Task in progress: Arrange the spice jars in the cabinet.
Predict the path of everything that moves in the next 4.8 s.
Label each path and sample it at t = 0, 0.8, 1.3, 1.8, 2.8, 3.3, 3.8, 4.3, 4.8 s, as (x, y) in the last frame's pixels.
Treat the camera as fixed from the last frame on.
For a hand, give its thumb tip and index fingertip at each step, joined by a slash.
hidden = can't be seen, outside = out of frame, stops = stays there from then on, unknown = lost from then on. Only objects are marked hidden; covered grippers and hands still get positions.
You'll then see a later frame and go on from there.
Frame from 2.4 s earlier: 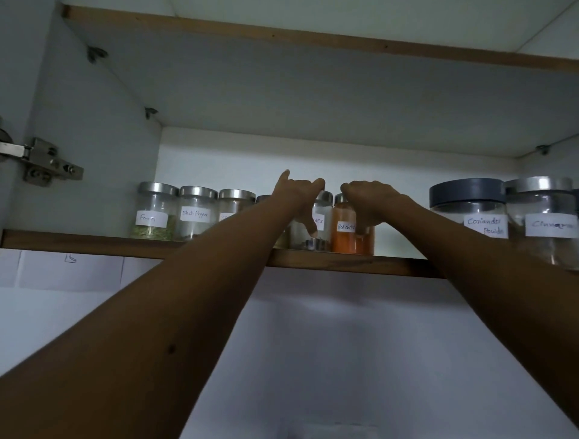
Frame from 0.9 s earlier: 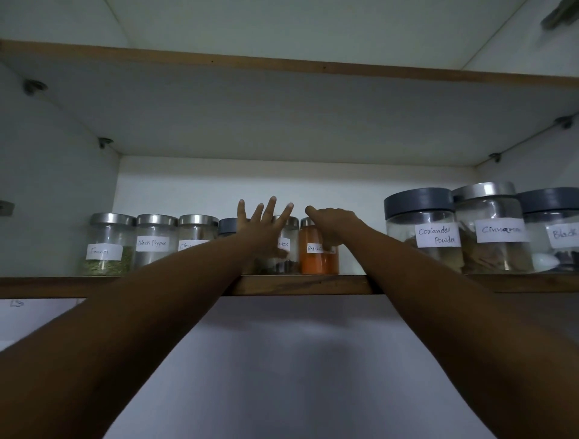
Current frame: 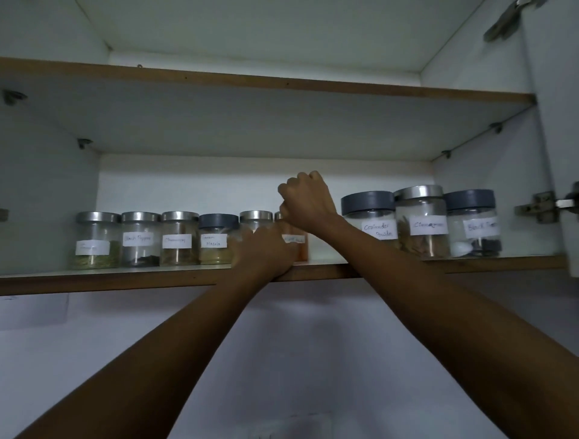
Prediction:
coriander powder jar with grey lid: (371, 223) (371, 223) (374, 226) (366, 228) (332, 236) stops
cinnamon jar with silver lid: (422, 222) (422, 222) (425, 222) (410, 224) (367, 233) (361, 234) (361, 235) (364, 231) (364, 231)
left hand: (295, 239)/(282, 231) (366, 202)/(354, 166) (383, 229)/(364, 199) (372, 236)/(357, 197) (333, 239)/(327, 214) (329, 238)/(324, 213) (362, 220)/(351, 191) (420, 258)/(393, 261) (399, 268)/(394, 259)
right hand: (290, 197)/(293, 201) (405, 181)/(412, 174) (415, 220)/(409, 193) (420, 236)/(399, 196) (374, 242)/(360, 209) (364, 241)/(353, 208) (362, 242)/(353, 208) (354, 213)/(359, 211) (402, 197)/(403, 196)

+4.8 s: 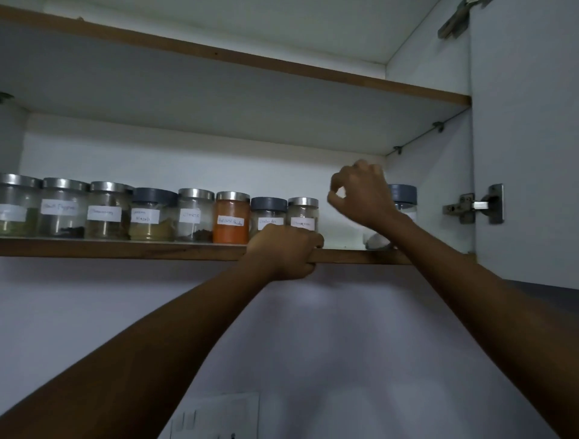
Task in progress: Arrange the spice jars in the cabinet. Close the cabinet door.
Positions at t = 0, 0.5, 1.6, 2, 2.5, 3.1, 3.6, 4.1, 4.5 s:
black pepper jar with grey lid: (396, 215) (388, 218) (338, 225) stops
wooden cabinet door with white scuff: (527, 140) (527, 140) (527, 140) (527, 140) (527, 140) (527, 140) (527, 140) outside outside
left hand: (316, 256)/(315, 247) (313, 257)/(318, 246) (317, 249)/(317, 241) (317, 250)/(316, 242) (317, 256)/(312, 250) (347, 285)/(340, 254) outside unknown
right hand: (330, 186)/(334, 186) (387, 218)/(389, 191) (347, 235)/(342, 205) (342, 235)/(339, 206) (338, 199)/(344, 200) (528, 126)/(514, 129) unknown

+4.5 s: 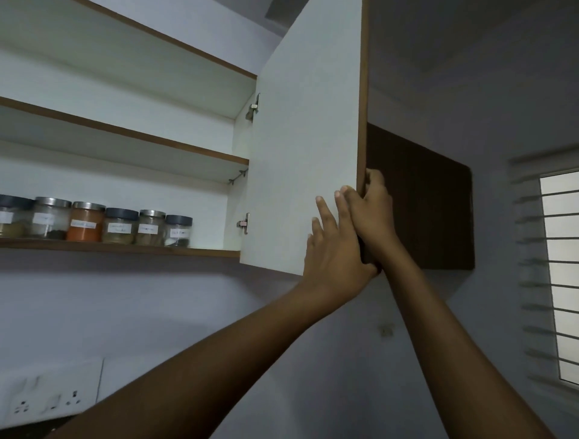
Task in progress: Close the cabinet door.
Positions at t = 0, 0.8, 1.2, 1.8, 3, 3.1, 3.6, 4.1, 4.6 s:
wooden cabinet door with white scuff: (306, 149) (254, 138) (127, 126) outside (70, 190) (80, 192) hidden hidden hidden
left hand: (379, 261)/(340, 190) (270, 252)/(264, 222) (179, 246)/(169, 204) (79, 242)/(80, 218) (47, 250)/(45, 271) (46, 251)/(46, 271) outside outside unknown
right hand: (348, 182)/(353, 171) (245, 170)/(268, 146) (148, 164)/(181, 129) (58, 182)/(90, 148) (46, 217)/(68, 189) (47, 217)/(67, 189) (40, 229)/(58, 204) outside unknown

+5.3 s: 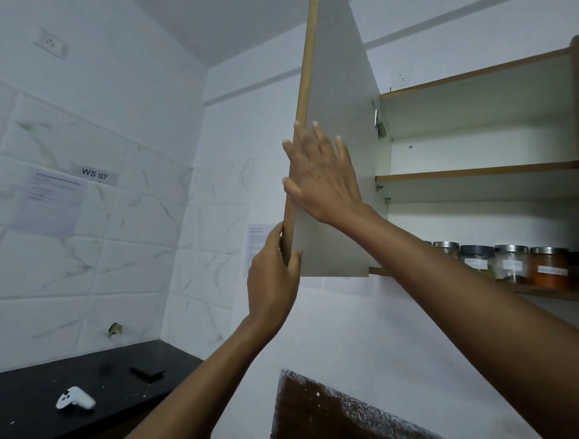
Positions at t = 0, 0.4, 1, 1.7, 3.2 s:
plain wooden cabinet door: (335, 145) (362, 141) (425, 160) (441, 174) (421, 187)
left hand: (297, 247)/(284, 221) (367, 254)/(353, 223) (530, 270)/(488, 221) outside/(569, 252) outside/(569, 288)
right hand: (288, 175)/(288, 141) (351, 184)/(348, 173) (494, 192)/(483, 168) outside (578, 293)/outside

